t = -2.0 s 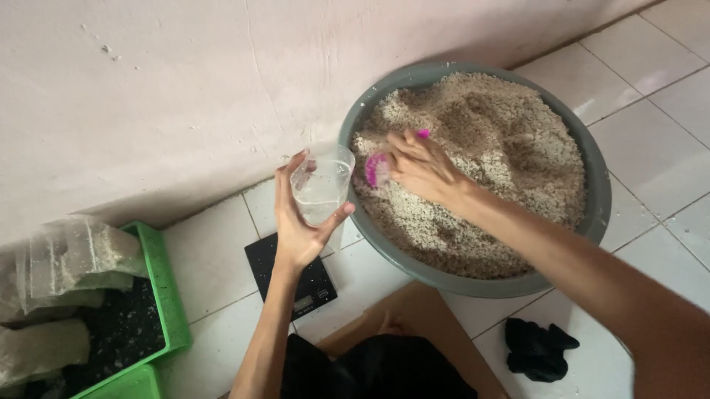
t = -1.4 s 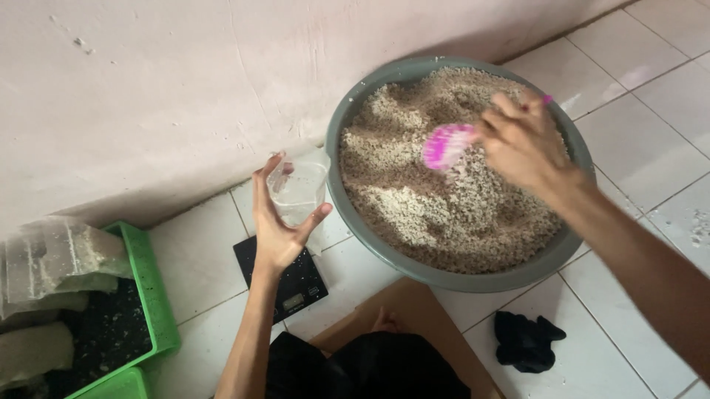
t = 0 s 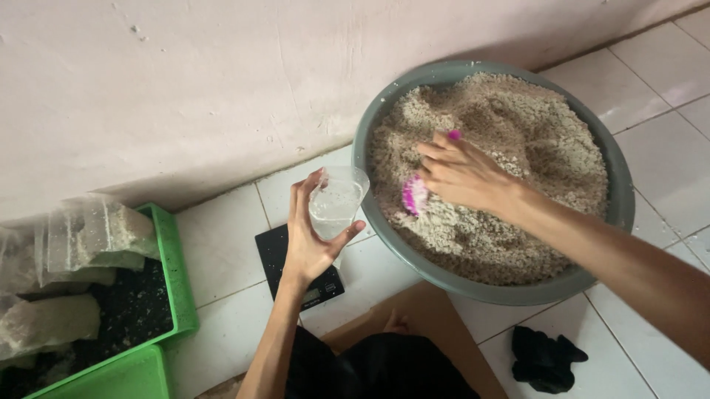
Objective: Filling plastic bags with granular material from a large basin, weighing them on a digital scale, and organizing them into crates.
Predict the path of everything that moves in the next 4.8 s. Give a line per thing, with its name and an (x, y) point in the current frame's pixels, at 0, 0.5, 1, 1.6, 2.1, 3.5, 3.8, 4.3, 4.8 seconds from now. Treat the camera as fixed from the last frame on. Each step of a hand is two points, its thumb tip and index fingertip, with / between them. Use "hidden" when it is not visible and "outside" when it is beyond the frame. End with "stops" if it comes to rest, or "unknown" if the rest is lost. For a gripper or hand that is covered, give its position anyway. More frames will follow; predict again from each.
clear plastic bag: (336, 206) (334, 206) (342, 206) (376, 166) (440, 161) (455, 163) stops
pink plastic scoop: (423, 186) (497, 146) (393, 189) (451, 219) (527, 180) (546, 213) (568, 177) (521, 154) (550, 134)
left hand: (367, 226)/(325, 171) (363, 226)/(322, 172) (372, 226)/(331, 173) (409, 194)/(364, 124) (464, 183)/(434, 127) (466, 195)/(445, 134) stops
right hand: (436, 178)/(432, 169) (517, 146)/(513, 135) (400, 184)/(397, 178) (469, 213)/(466, 207) (550, 168)/(557, 170) (559, 219)/(571, 221) (591, 183)/(590, 184) (547, 149)/(551, 156) (575, 139)/(592, 155)

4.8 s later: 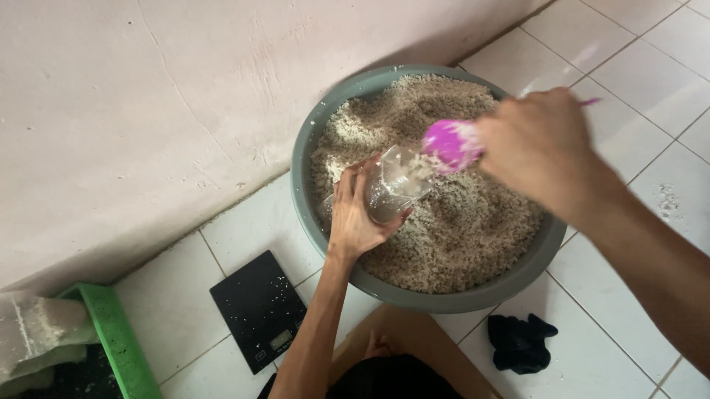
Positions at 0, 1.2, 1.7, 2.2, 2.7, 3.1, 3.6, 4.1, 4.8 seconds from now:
pink plastic scoop: (474, 140) (461, 147) (475, 142) (493, 193) (491, 177) (465, 147) (424, 150) (481, 142) (483, 145)
right hand: (498, 142)/(517, 154) (489, 137)/(493, 148) (494, 139)/(509, 152) (501, 191)/(515, 201) (506, 186)/(510, 180) (487, 144)/(498, 155) (443, 133)/(465, 141) (498, 134)/(515, 140) (504, 143)/(506, 150)

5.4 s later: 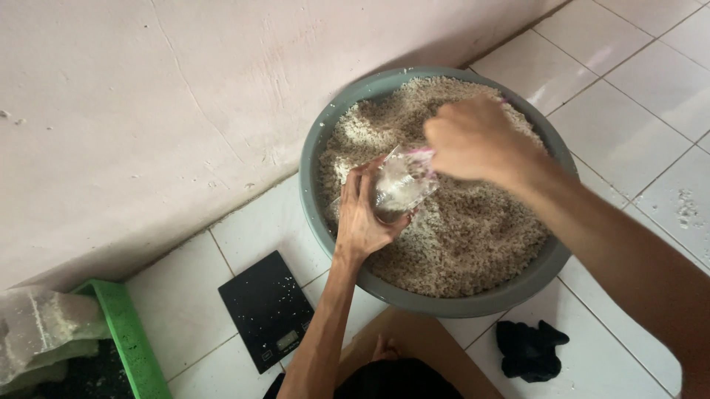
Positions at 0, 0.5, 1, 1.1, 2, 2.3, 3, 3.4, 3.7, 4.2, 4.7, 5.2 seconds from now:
clear plastic bag: (401, 184) (401, 185) (401, 182) (402, 182) (402, 183) (398, 186) (401, 185) (402, 184) (386, 181) (444, 100) (432, 132) (427, 134)
pink plastic scoop: (425, 158) (491, 134) (478, 153) (480, 161) (440, 154) (412, 162) (473, 191) (478, 194) (504, 183) (505, 188) (504, 196) (504, 196)
left hand: (411, 214)/(384, 161) (415, 211)/(385, 159) (414, 210)/(387, 156) (416, 211)/(387, 157) (413, 212)/(385, 159) (411, 212)/(383, 160) (414, 210)/(387, 156) (412, 212)/(386, 156) (396, 204)/(377, 158) (467, 122)/(416, 69) (451, 135)/(423, 104) (453, 153)/(415, 107)
right hand: (441, 149)/(456, 156) (509, 132)/(527, 140) (482, 154)/(496, 159) (486, 158)/(505, 169) (460, 141)/(472, 157) (421, 144)/(439, 151) (483, 184)/(500, 189) (491, 193)/(508, 199) (475, 190)/(484, 202) (475, 191)/(487, 202) (473, 194)/(483, 211) (472, 188)/(481, 209)

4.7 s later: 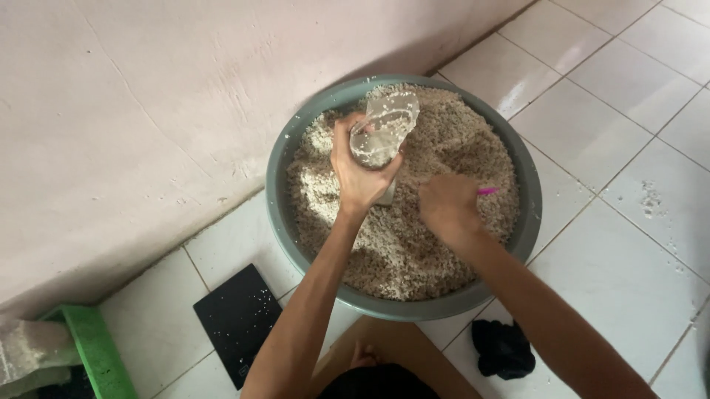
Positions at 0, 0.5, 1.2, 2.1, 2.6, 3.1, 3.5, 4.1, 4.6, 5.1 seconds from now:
clear plastic bag: (382, 139) (377, 141) (377, 154) (374, 160) (375, 153) stops
pink plastic scoop: (457, 196) (457, 196) (452, 198) (444, 203) stops
left hand: (402, 140)/(369, 112) (405, 157)/(362, 116) (400, 187)/(350, 144) (397, 194)/(349, 153) stops
right hand: (435, 195)/(445, 211) (434, 189)/(443, 209) (436, 196)/(450, 212) (394, 108)/(392, 115) (422, 116)/(417, 121) (441, 104)/(414, 100) (433, 137)/(384, 125) (445, 159)/(404, 143) (420, 163)/(390, 151) (427, 158)/(409, 148)

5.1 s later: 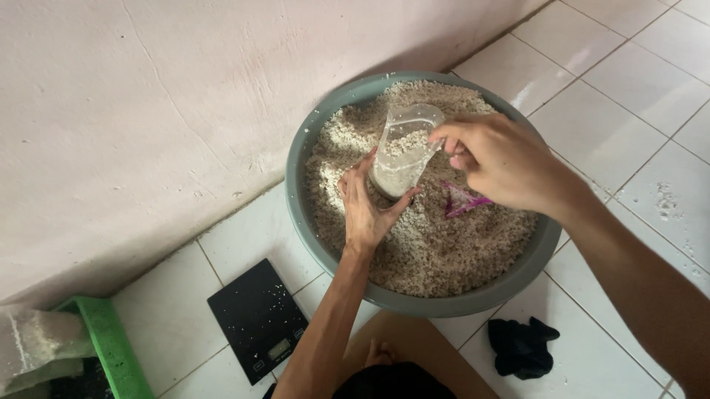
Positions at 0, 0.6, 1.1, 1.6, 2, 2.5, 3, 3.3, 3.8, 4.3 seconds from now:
clear plastic bag: (404, 152) (403, 154) (403, 153) (403, 154) (400, 159) (393, 164) (397, 166) (395, 166) (396, 166) (402, 162)
right hand: (462, 157)/(443, 147) (436, 155)/(431, 152) (466, 170)/(447, 139) (413, 156)/(435, 165) (426, 177)/(408, 179) (408, 172)/(386, 161) (418, 180)/(389, 169) (416, 181)/(390, 172) (420, 184)/(387, 174) (435, 157)/(414, 146)

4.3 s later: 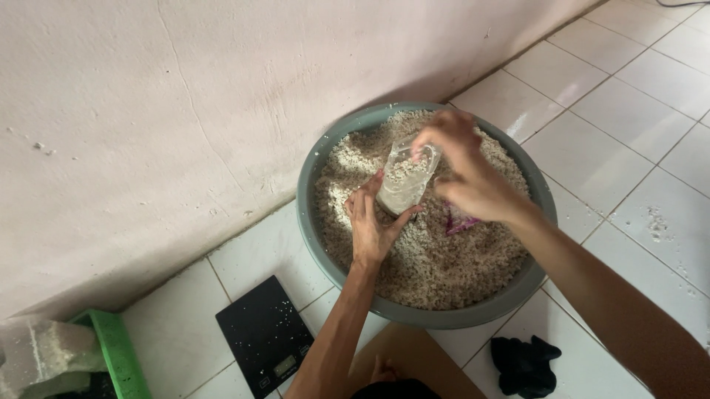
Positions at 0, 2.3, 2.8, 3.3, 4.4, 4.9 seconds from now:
clear plastic bag: (407, 177) (467, 150) (454, 150) (468, 153) (452, 162) (453, 161)
left hand: (420, 209)/(383, 174) (410, 187)/(415, 184) (389, 164)/(404, 168) (408, 164)/(401, 146) (395, 141)/(399, 138) (385, 152)/(391, 157)
right hand: (438, 172)/(419, 162) (473, 169)/(432, 158) (446, 181)/(415, 176) (487, 171)/(434, 151) (443, 159)/(408, 178) (407, 192)/(442, 171)

